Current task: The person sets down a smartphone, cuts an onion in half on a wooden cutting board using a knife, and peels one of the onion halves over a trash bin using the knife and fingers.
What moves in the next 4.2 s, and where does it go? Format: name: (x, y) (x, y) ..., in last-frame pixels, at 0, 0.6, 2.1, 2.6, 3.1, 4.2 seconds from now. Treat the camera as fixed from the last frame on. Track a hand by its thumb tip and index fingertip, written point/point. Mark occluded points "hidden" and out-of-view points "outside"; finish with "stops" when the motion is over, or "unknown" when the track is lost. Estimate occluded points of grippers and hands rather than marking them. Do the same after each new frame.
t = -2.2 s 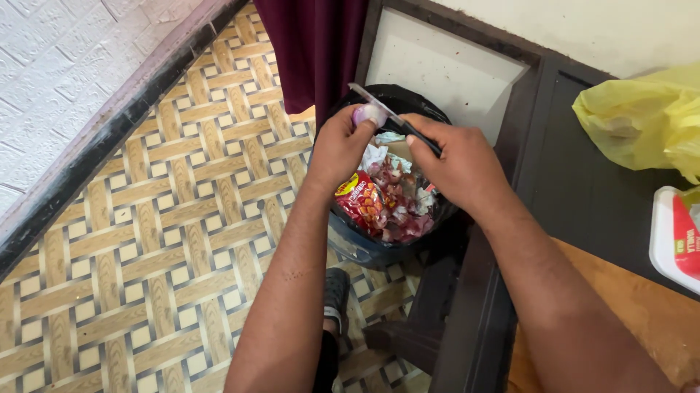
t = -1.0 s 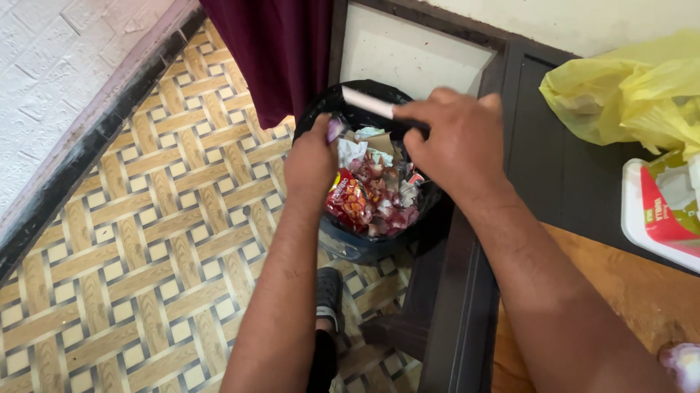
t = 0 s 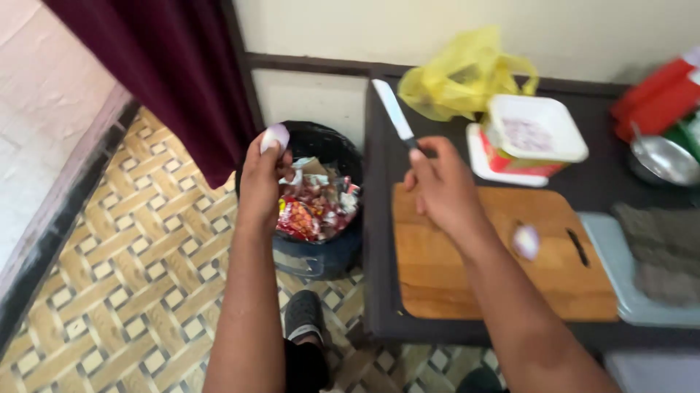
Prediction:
black-handled knife: (405, 133) (559, 232) (418, 224) (289, 163) (286, 163) (292, 164)
red onion half: (275, 139) (456, 226) (455, 233) stops
red onion half: (526, 241) (526, 241) (372, 197) (270, 164) (266, 161) (279, 164)
left hand: (273, 146)/(280, 133) (457, 240)/(454, 206) (377, 199)/(363, 172) (278, 163)/(274, 150) (275, 162)/(271, 152) (285, 166)/(284, 160)
right hand: (411, 159)/(411, 153) (565, 254)/(558, 243) (421, 241)/(428, 222) (293, 176)/(299, 162) (291, 176)/(292, 167) (302, 178)/(295, 161)

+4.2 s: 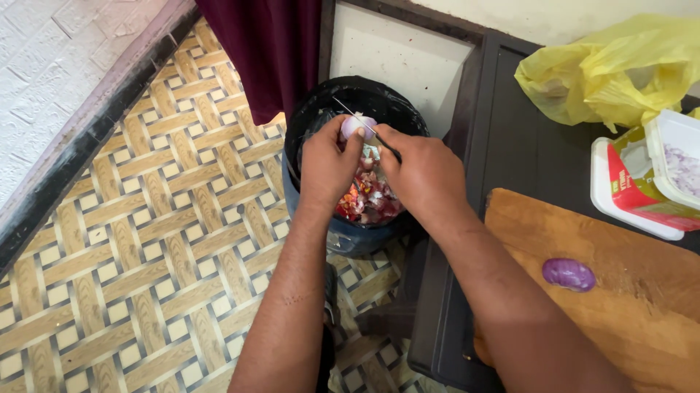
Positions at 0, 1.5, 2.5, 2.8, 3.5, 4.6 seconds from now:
black-handled knife: (372, 131) (380, 103) (391, 95) (384, 104) (409, 92) (347, 107)
red onion half: (357, 128) (369, 119) (379, 128) (372, 124) (375, 133) (350, 125)
left hand: (360, 130)/(359, 121) (353, 112)/(372, 117) (361, 118)/(382, 115) (356, 117)/(374, 110) (361, 124)/(381, 108) (333, 117)/(354, 119)
right hand: (380, 151)/(376, 127) (381, 134)/(390, 121) (399, 130)/(404, 127) (389, 141)/(395, 130) (409, 124)/(412, 123) (359, 138)/(365, 115)

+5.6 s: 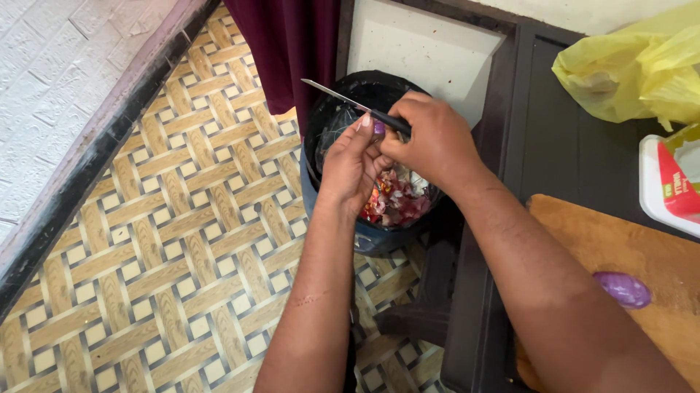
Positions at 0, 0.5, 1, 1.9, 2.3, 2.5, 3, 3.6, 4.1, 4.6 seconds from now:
black-handled knife: (363, 108) (382, 89) (379, 102) (400, 85) (414, 84) (419, 77) (427, 69) (425, 80) (419, 81) (420, 75)
left hand: (364, 117)/(382, 119) (368, 122)/(382, 114) (369, 118)/(381, 114) (349, 113)/(387, 117) (338, 113)/(384, 118) (344, 115)/(387, 121) (343, 119)/(378, 112) (351, 122)/(386, 107) stops
right hand: (385, 137)/(394, 124) (402, 121)/(409, 113) (392, 133)/(399, 125) (410, 117)/(415, 117) (419, 113)/(426, 115) (422, 107)/(430, 108) (426, 101)/(428, 104) (425, 94)/(416, 111) (410, 115)/(411, 115) (405, 128)/(410, 109)

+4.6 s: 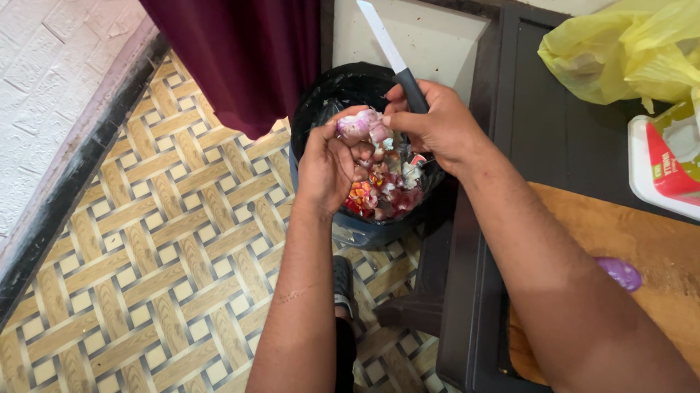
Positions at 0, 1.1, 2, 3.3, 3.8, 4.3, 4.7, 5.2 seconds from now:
black-handled knife: (398, 66) (404, 59) (363, 106) (367, 123) stops
red onion half: (357, 126) (352, 118) (313, 110) (311, 115) (299, 116) (305, 119) (320, 122) (316, 123)
left hand: (331, 122)/(366, 108) (324, 118)/(364, 117) (283, 113)/(320, 110) (286, 114)/(312, 98) (313, 120)/(302, 102) (319, 124)/(308, 105) (333, 122)/(325, 109) (328, 125)/(317, 109)
right hand: (386, 120)/(390, 100) (391, 118)/(397, 94) (382, 116)/(372, 110) (388, 143)/(371, 115) (390, 146)/(372, 119) (390, 146)/(372, 120) (384, 140)/(369, 114) (388, 145)/(369, 120)

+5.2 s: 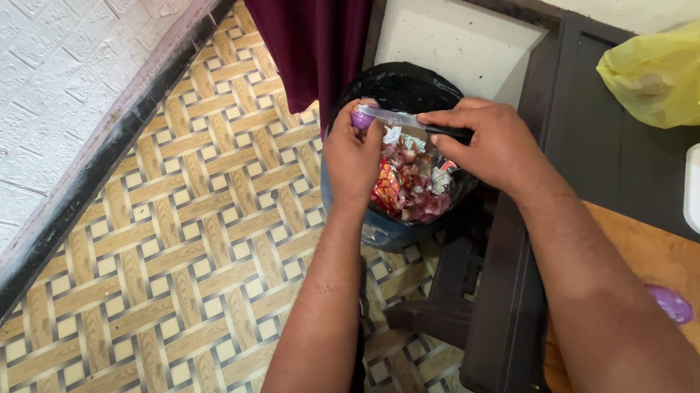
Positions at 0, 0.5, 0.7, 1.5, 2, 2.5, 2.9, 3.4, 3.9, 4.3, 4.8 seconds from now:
black-handled knife: (416, 121) (418, 129) (417, 124) (427, 109) (411, 106) (420, 94) (401, 119) (429, 94) (430, 94) (403, 117) (411, 103)
red onion half: (364, 115) (361, 116) (369, 119) (371, 113) (412, 128) (408, 136) (407, 143) (409, 138) (401, 139) (403, 139) (407, 137)
left hand: (376, 118)/(366, 101) (371, 116)/(359, 101) (381, 123)/(369, 108) (386, 118)/(370, 97) (425, 138)/(412, 106) (420, 151)/(408, 114) (419, 156)/(405, 122) (419, 155)/(407, 115) (416, 152)/(398, 119) (418, 151)/(401, 118) (419, 155)/(407, 117)
right hand: (438, 144)/(422, 117) (440, 149)/(423, 121) (439, 144)/(422, 120) (445, 132)/(438, 104) (422, 131)/(436, 107) (433, 118)/(437, 108) (416, 139)/(418, 124) (439, 117)/(445, 110) (436, 119)/(440, 106) (418, 140)/(423, 128) (425, 130)/(430, 123)

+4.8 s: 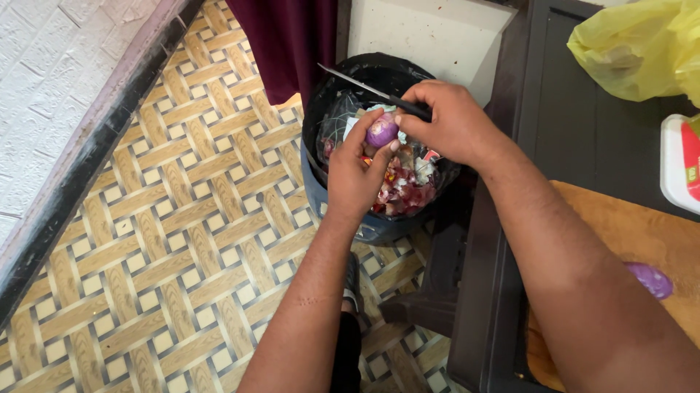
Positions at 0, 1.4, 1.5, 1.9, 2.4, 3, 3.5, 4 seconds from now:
black-handled knife: (383, 95) (385, 94) (384, 93) (379, 97) (375, 109) (384, 93) (400, 89) (387, 97)
red onion half: (382, 130) (374, 126) (371, 123) (369, 122) (374, 126) (379, 133) (379, 129) (375, 122)
left hand: (395, 147)/(380, 109) (374, 136)/(374, 108) (370, 134)/(371, 108) (370, 130)/(374, 111) (375, 133)/(375, 109) (372, 133)/(375, 110) (373, 133)/(369, 106) (381, 137)/(369, 104)
right hand: (400, 121)/(405, 113) (392, 129)/(395, 115) (392, 131)/(396, 115) (390, 131)/(398, 121) (395, 137)/(399, 133) (398, 122)/(405, 119) (409, 117)/(408, 108) (402, 129)/(396, 127)

